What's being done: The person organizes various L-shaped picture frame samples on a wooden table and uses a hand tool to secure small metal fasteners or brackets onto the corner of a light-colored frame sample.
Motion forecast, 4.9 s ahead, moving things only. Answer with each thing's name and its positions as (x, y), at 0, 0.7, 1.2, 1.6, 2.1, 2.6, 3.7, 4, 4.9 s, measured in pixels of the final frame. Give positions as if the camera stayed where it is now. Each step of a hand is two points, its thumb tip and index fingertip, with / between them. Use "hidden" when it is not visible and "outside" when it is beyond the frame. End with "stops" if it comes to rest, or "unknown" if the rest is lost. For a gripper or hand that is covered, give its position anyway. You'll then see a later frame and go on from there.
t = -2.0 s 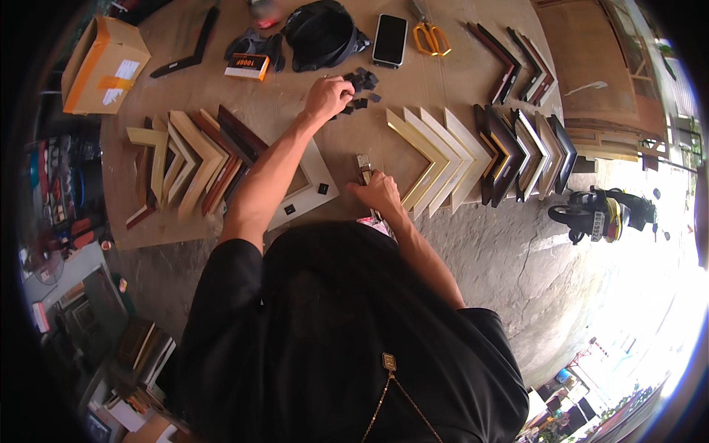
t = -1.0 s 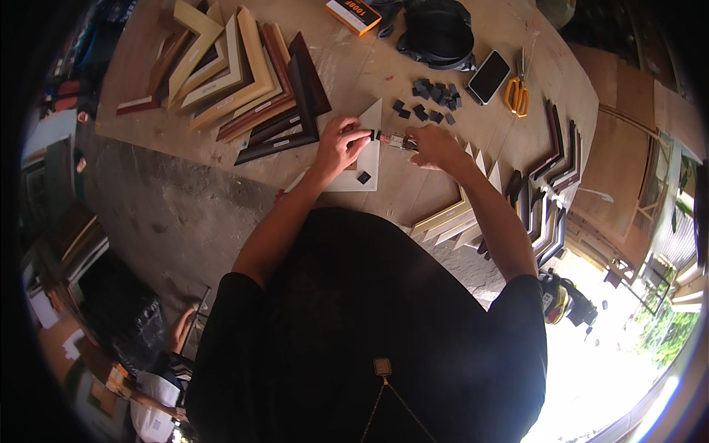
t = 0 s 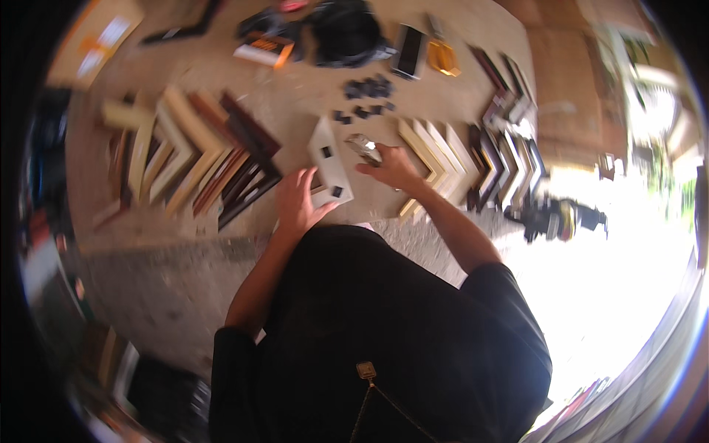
metal staple gun: (366, 148) (340, 158) (357, 167) (376, 176) (376, 176) (359, 177) (379, 177) (384, 182) (383, 190)
pale grey frame corner sample: (337, 190) (311, 162) (472, 178) (515, 171) stops
white-backed wooden frame corner sample: (213, 150) (213, 150) (213, 150) (213, 150) (213, 150) (213, 150) (222, 172) (338, 236) (345, 165)
left hand: (332, 200)/(314, 165) (292, 209)/(294, 179) (426, 170)/(434, 189) (394, 172)/(399, 180) (350, 186)/(351, 182) (253, 194)/(242, 177) (209, 199)/(196, 166) (287, 249)/(303, 219) (330, 119)/(331, 110)
right hand: (359, 169)/(373, 158) (336, 183)/(352, 164) (442, 206)/(469, 172) (492, 176)/(510, 184) (495, 170)/(513, 182) (352, 198)/(359, 183) (365, 189)/(378, 169) (380, 158)/(395, 146) (363, 142)/(364, 135)

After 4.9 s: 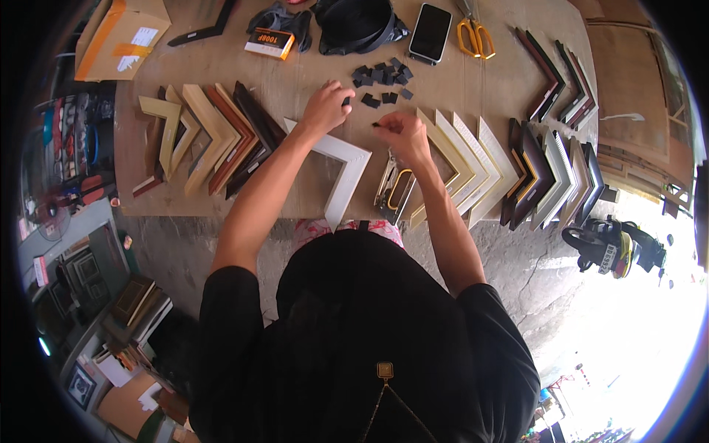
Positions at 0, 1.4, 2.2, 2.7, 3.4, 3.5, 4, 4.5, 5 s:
metal staple gun: (394, 188) (394, 170) (394, 161) (395, 158) (405, 153) (405, 154) (405, 151) (406, 153) (376, 207)
small black square tab: (347, 101) (354, 158) (351, 158) (352, 158) (346, 165) stops
small black square tab: (377, 124) (355, 124) (355, 124) (355, 124) (362, 130) (367, 136) (383, 125) (342, 192) (343, 198)
left hand: (348, 108)/(349, 99) (355, 161)/(356, 153) (358, 162)/(357, 155) (359, 162)/(358, 155) (358, 128)/(357, 125) (355, 136)/(356, 131) (378, 133)/(378, 126) (337, 194)/(341, 191) (339, 201)/(344, 192)
right hand: (375, 134)/(379, 126) (400, 181)/(412, 185) (414, 175)/(410, 155) (409, 162)/(409, 151) (393, 154)/(411, 156) (394, 153)/(411, 157) (394, 151)/(410, 158) (391, 150)/(409, 161) (374, 232)/(392, 210)

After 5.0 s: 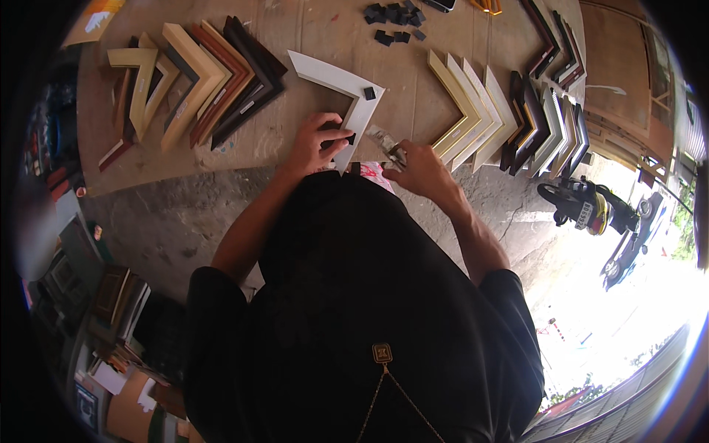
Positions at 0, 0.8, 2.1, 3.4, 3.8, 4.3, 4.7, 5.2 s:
metal staple gun: (387, 147) (373, 152) (404, 98) (372, 60) (369, 58) (372, 59) (391, 57) (365, 84)
white-backed wooden frame corner sample: (370, 93) (374, 94) (353, 112) (357, 112) (360, 112) (361, 112) (360, 112) (347, 115)
small black square tab: (370, 93) (370, 93) (370, 93) (370, 93) (370, 93) (370, 93) (358, 110) (366, 117)
small black square tab: (350, 138) (351, 140) (313, 136) (313, 136) (313, 136) (313, 136) hidden hidden
small black square tab: hidden hidden (389, 16) (339, 62) (339, 62) (339, 63) (340, 62) (328, 48)
left hand: (344, 142)/(350, 132) (346, 144)/(354, 133) (387, 20)/(390, 7) (336, 69)/(330, 61) (337, 68)/(331, 62) (340, 68)/(332, 62) (348, 116)/(328, 83) (325, 157)/(318, 117)
right hand: (386, 174)/(401, 152) (386, 174)/(390, 159) (396, 98)/(410, 104) (397, 70)/(384, 51) (395, 61)/(380, 46) (389, 56)/(380, 49) (380, 77)/(397, 69) (371, 107)/(394, 71)

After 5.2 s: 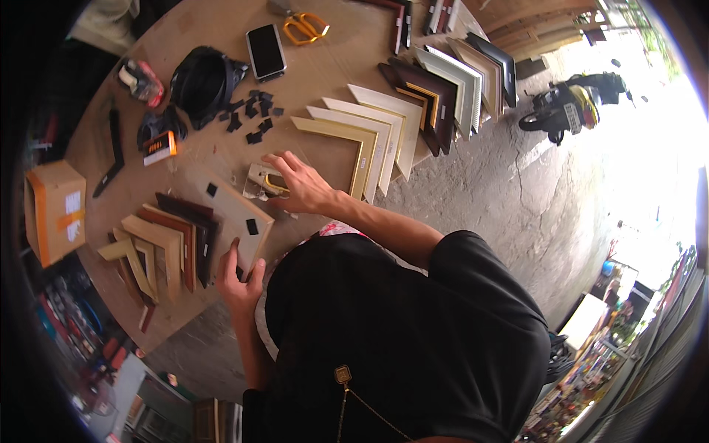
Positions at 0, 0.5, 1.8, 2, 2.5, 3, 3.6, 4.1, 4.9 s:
metal staple gun: (266, 183) (280, 186) (280, 186) (280, 186) (277, 182) (286, 174) (287, 175) (282, 175) (314, 166)
white-backed wooden frame corner sample: (254, 225) (423, 88) (484, 72) stops
grey-backed brown frame corner sample: hidden hidden hidden hidden hidden (119, 255) hidden hidden (200, 241)
small gold frame corner sample: (125, 248) (125, 248) (125, 248) (125, 248) (125, 248) (134, 239) (123, 273) hidden hidden
left hand: (261, 261)/(239, 238) (226, 145)/(257, 126) (227, 239)/(219, 233) (188, 254)/(170, 255) (183, 255)/(173, 253) (152, 260)/(135, 258) (133, 280)/(123, 283) (141, 249)/(125, 241) (180, 276)/(182, 245)
right hand: (274, 200)/(269, 164) (415, 133)/(430, 110) (477, 82)/(495, 80) (424, 104)/(437, 95) (285, 203)/(281, 181) (294, 190)/(292, 171) (288, 187)/(285, 176) (278, 188)/(278, 171) (216, 273)/(213, 229)

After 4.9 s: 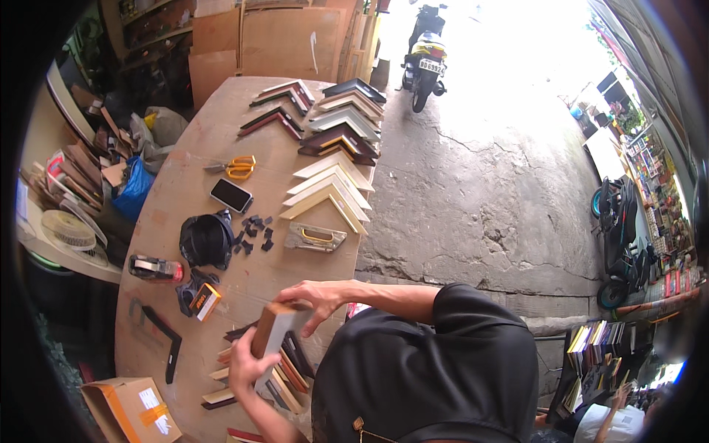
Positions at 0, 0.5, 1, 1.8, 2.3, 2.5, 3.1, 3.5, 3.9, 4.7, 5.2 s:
metal staple gun: (315, 237) (315, 237) (315, 237) (310, 237) (324, 240) (326, 240) (309, 243) (306, 255) (307, 255) (324, 242) (323, 245)
grey-backed brown frame corner sample: (277, 319) (335, 265) (317, 264) (296, 275) stops
stack of brown frame corner samples: (267, 339) (264, 341) (264, 343) (251, 341) stops
small black square tab: hidden hidden hidden hidden (263, 250) (279, 279) (293, 276) stops
left hand: (279, 357)/(266, 336) (274, 320)/(251, 312) (294, 331)/(269, 316) (276, 295)/(259, 288) (268, 251)/(264, 249) (283, 273)/(281, 271) (299, 282)/(294, 280) (300, 282)/(296, 281) (302, 281)/(297, 279) (272, 251)/(267, 249) (273, 250)/(268, 251)
right hand: (304, 333)/(280, 304) (341, 285)/(338, 266) (318, 284)/(324, 256) (316, 260)/(314, 239) (322, 250)/(331, 244) (322, 244)/(338, 239) (323, 246)/(319, 235) (319, 245)/(304, 243) (319, 245)/(304, 243) (325, 251)/(337, 240) (321, 254)/(331, 241)

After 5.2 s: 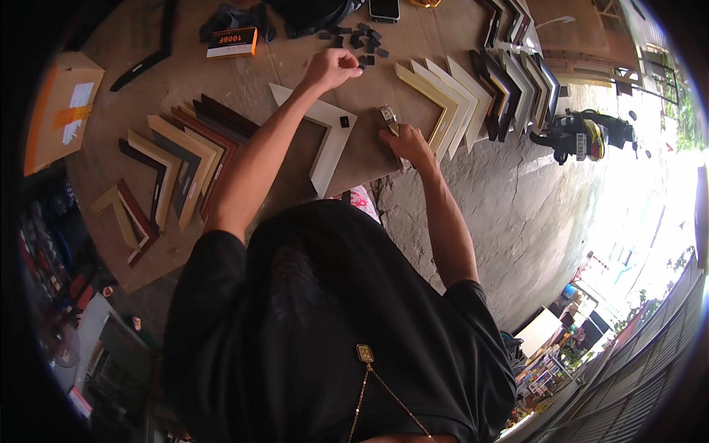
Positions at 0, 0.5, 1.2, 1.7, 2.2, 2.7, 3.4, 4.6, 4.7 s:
metal staple gun: (390, 127) (385, 131) (352, 173) (352, 173) (355, 168) (392, 127) (379, 121) (348, 96) (348, 95)
grey-backed brown frame corner sample: (343, 121) (343, 120) (344, 120) (344, 120) (344, 119) (346, 130) (334, 149) (345, 148) (345, 148)
small black square tab: (345, 122) (345, 122) (345, 122) (345, 122) (345, 122) (347, 132) (342, 147) stops
small black square tab: (360, 66) (326, 165) (332, 163) (333, 162) (332, 161) hidden hidden hidden hidden
small black square tab: hidden hidden hidden hidden hidden hidden (357, 61) (325, 104) (324, 105)
left hand: (356, 77)/(351, 72) (326, 169)/(326, 162) (327, 167)/(329, 158) (327, 166)/(330, 157) (328, 166)/(328, 154) (328, 167)/(317, 127) (355, 66)/(353, 59) (323, 113)/(317, 108) (323, 113)/(317, 108)
right hand: (380, 133)/(397, 134) (380, 144)/(393, 143) (359, 193)/(368, 179) (359, 193)/(367, 178) (357, 184)/(369, 175) (385, 132)/(400, 137) (377, 131)/(392, 128) (372, 99)/(360, 84) (371, 97)/(359, 85)

